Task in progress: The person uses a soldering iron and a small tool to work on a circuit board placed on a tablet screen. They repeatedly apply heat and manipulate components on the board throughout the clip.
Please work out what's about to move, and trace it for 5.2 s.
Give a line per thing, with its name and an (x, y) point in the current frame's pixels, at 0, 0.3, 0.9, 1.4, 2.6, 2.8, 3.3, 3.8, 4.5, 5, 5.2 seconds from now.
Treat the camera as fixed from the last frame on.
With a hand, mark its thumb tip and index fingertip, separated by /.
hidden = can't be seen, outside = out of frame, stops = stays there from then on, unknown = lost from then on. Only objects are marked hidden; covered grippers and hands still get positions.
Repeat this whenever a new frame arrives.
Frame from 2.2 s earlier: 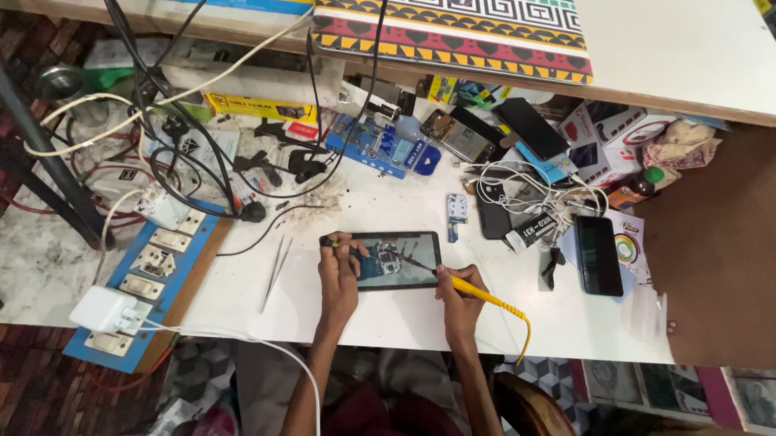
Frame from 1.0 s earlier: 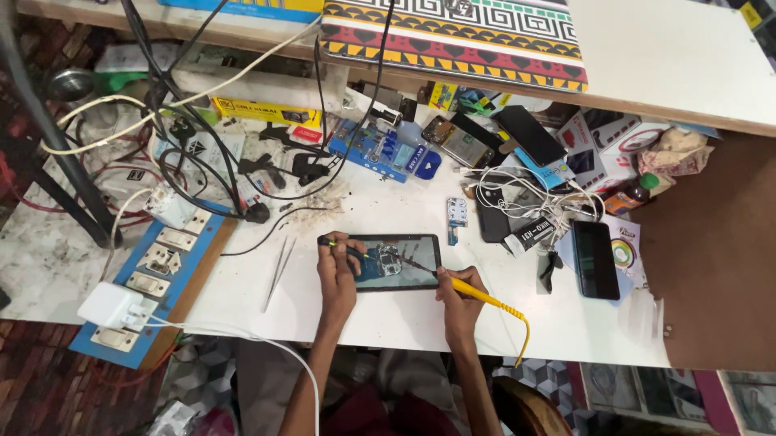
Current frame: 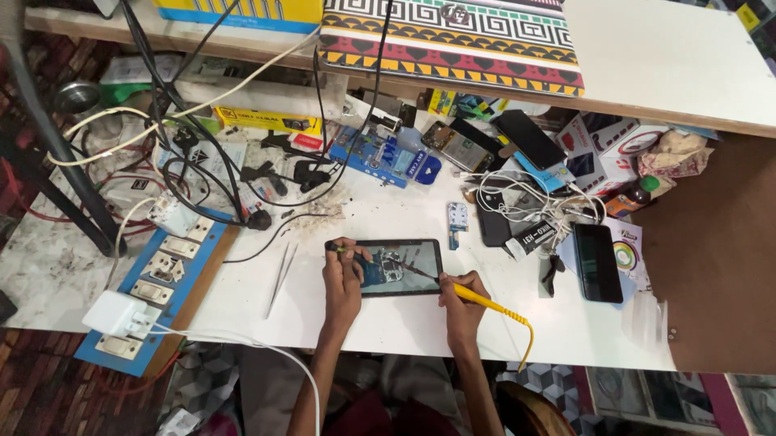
right hand: (444, 276)/(450, 287) (444, 275)/(451, 285) (444, 274)/(451, 287) (448, 271)/(453, 284) (455, 269)/(463, 283) (455, 266)/(463, 283) (457, 265)/(463, 282) (454, 265)/(462, 282) (452, 266)/(459, 281) stops

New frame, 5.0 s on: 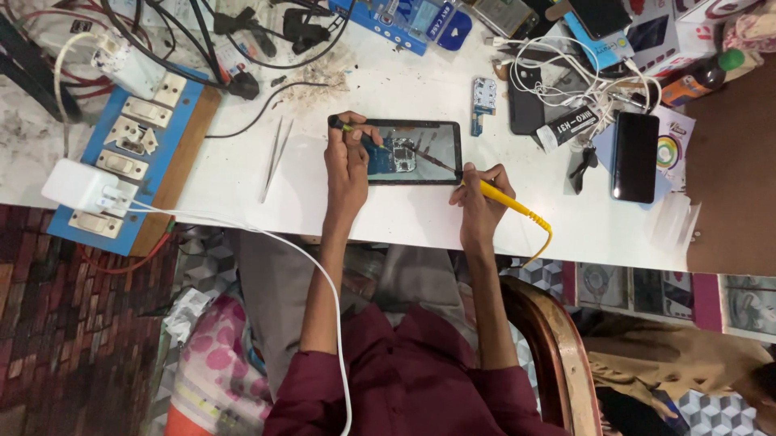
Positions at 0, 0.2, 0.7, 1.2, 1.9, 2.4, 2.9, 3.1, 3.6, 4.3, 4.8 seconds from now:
yellow soldering iron: (490, 191) (488, 192) (488, 193) (485, 193) (494, 197) (493, 199) (496, 199) (496, 198) (494, 188) (510, 187) (512, 183)
small black and green screwdriver: (347, 127) (346, 127) (344, 126) (346, 127) (343, 127) (342, 126) (345, 125) (344, 127) (344, 125) (358, 119) (360, 107)
left hand: (354, 127)/(364, 121) (353, 126)/(364, 121) (351, 127)/(363, 122) (350, 126)/(364, 121) (349, 126)/(361, 121) (350, 128)/(361, 121) (351, 125)/(363, 121) (352, 128)/(361, 122) (350, 125)/(362, 119) (361, 121)/(372, 113) (363, 105)/(377, 98)
right hand: (470, 165)/(475, 185) (467, 166)/(475, 185) (465, 168)/(476, 186) (464, 170)/(472, 188) (476, 173)/(488, 192) (472, 174)/(486, 194) (473, 176)/(488, 195) (473, 175)/(487, 194) (476, 173)/(485, 173) (512, 172)/(494, 170) (516, 169)/(498, 158)

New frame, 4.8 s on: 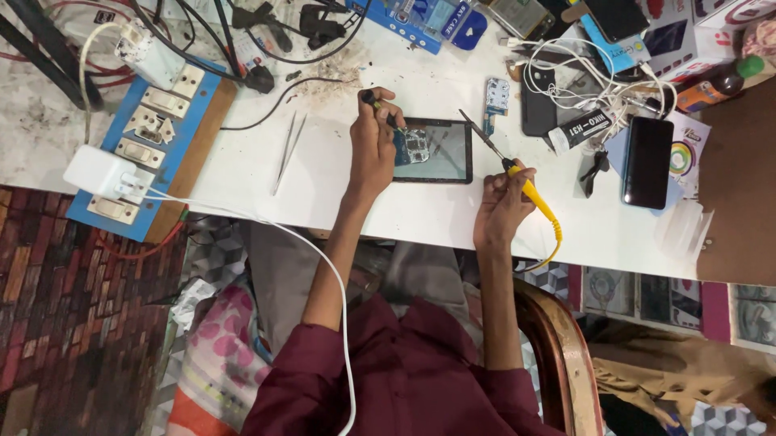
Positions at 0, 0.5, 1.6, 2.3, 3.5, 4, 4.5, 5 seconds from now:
yellow soldering iron: (526, 185) (527, 187) (521, 183) (506, 192) (498, 193) (509, 201) stops
small black and green screwdriver: (377, 107) (339, 106) hidden (377, 117) (379, 131) stops
left hand: (380, 104)/(394, 98) (344, 102)/(359, 94) (392, 161)/(372, 104) (387, 111)/(392, 100) (387, 127)/(391, 117) (382, 125)/(386, 111) (381, 128)/(388, 121) (379, 128)/(385, 124)
right hand: (531, 172)/(513, 160) (531, 171)/(512, 159) (518, 165)/(509, 167) (487, 169)/(491, 183) (479, 172)/(480, 187) (493, 175)/(497, 194) (486, 177)/(490, 195) (485, 173)/(488, 189)

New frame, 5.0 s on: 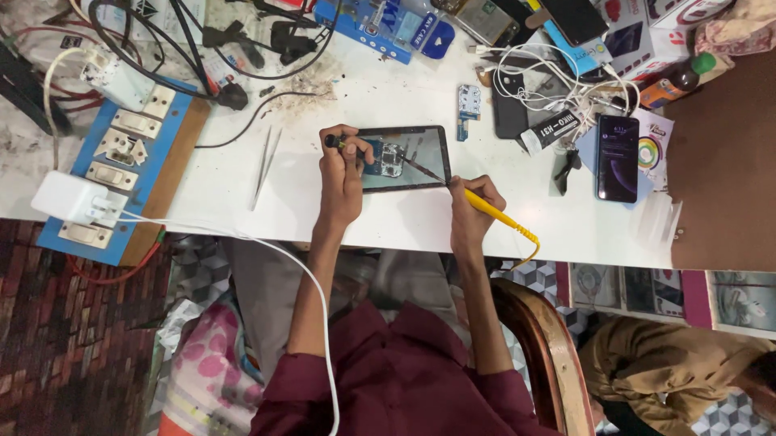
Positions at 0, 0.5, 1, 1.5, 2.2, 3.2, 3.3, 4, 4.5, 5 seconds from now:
small black and green screwdriver: (343, 144) (348, 142) (371, 160) hidden hidden hidden hidden (327, 138) (331, 148) (334, 144)
left hand: (347, 139)/(354, 134) (354, 144)/(362, 136) (370, 173)/(371, 156) (365, 179)/(365, 146) (360, 178)/(343, 150) (372, 165)/(362, 117) (361, 157)/(352, 103) (330, 133)/(345, 136) (338, 142)/(351, 139) (339, 143)/(353, 141)

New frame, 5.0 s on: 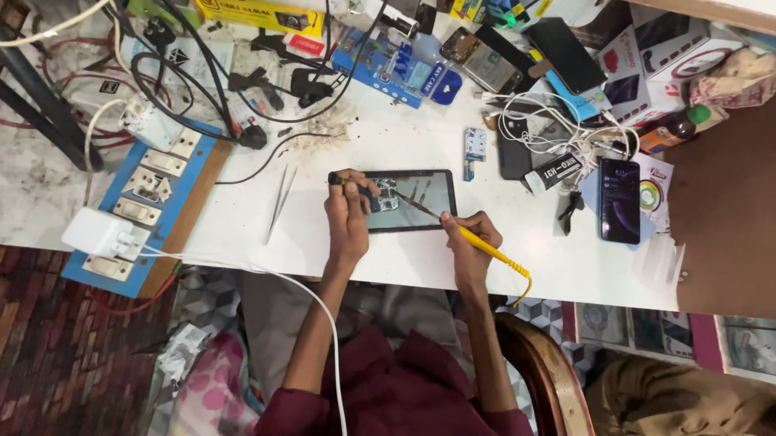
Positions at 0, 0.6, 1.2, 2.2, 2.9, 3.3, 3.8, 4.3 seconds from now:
right hand: (447, 215)/(455, 228) (445, 219)/(451, 226) (443, 215)/(451, 229) (436, 218)/(445, 227) (439, 220)/(444, 220) (442, 222)/(441, 217) (442, 223)/(442, 219) (453, 218)/(460, 207)

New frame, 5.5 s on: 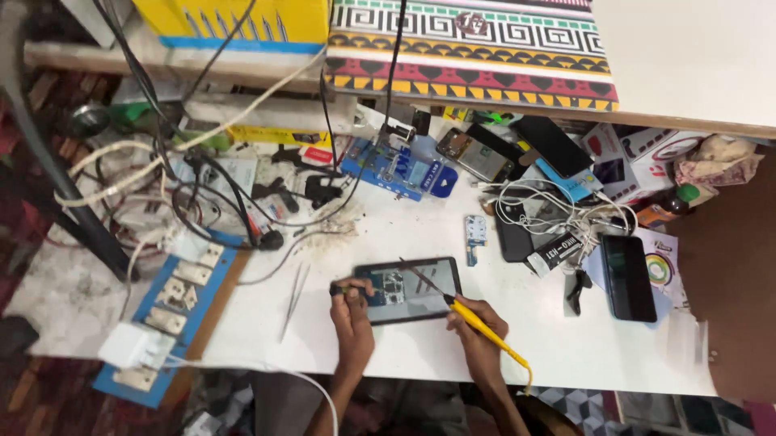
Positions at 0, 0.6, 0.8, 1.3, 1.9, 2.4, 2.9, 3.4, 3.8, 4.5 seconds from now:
yellow soldering iron: (473, 320) (469, 321) (463, 321) (480, 315) (486, 316) (493, 299) (511, 299) (496, 296) (491, 294) (487, 296)
small black and green screwdriver: (347, 291) (336, 290) (334, 290) (336, 288) (343, 281) (351, 281) (355, 277) (346, 283) (349, 284) (343, 283)
right hand: (449, 314)/(455, 298) (445, 308)/(448, 299) (440, 310)/(444, 302) (465, 304)/(470, 293) (464, 293)/(466, 300) (491, 295)/(481, 281) (497, 283)/(492, 292) (474, 283)/(479, 291) (466, 281)/(473, 290) (462, 281)/(470, 289)

